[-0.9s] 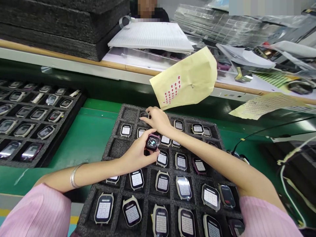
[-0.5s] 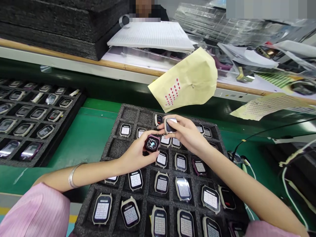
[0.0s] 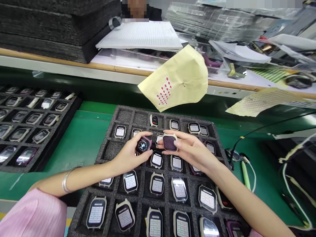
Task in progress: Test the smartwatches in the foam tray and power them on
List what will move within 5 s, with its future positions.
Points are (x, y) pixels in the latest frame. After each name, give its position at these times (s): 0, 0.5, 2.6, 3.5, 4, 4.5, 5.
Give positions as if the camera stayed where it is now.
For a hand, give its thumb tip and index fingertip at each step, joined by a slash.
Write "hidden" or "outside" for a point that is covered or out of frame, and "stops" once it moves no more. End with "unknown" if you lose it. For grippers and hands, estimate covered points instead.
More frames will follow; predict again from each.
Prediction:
purple smartwatch: (143, 145) (143, 146) (140, 146) (148, 144) stops
cream-white smartwatch: (170, 142) (169, 148) (177, 157) (172, 145) (174, 149) (168, 133) (140, 118)
left hand: (151, 151)/(153, 135) (151, 151)/(153, 140) (151, 149)/(149, 139) (148, 150)/(154, 134) (148, 154)/(156, 137) (157, 158)/(156, 135) (155, 159)/(154, 137)
right hand: (173, 142)/(165, 131) (173, 148)/(162, 137) (184, 162)/(166, 146) (175, 145)/(167, 133) (171, 149)/(167, 136) (164, 143)/(163, 123) (138, 125)/(138, 113)

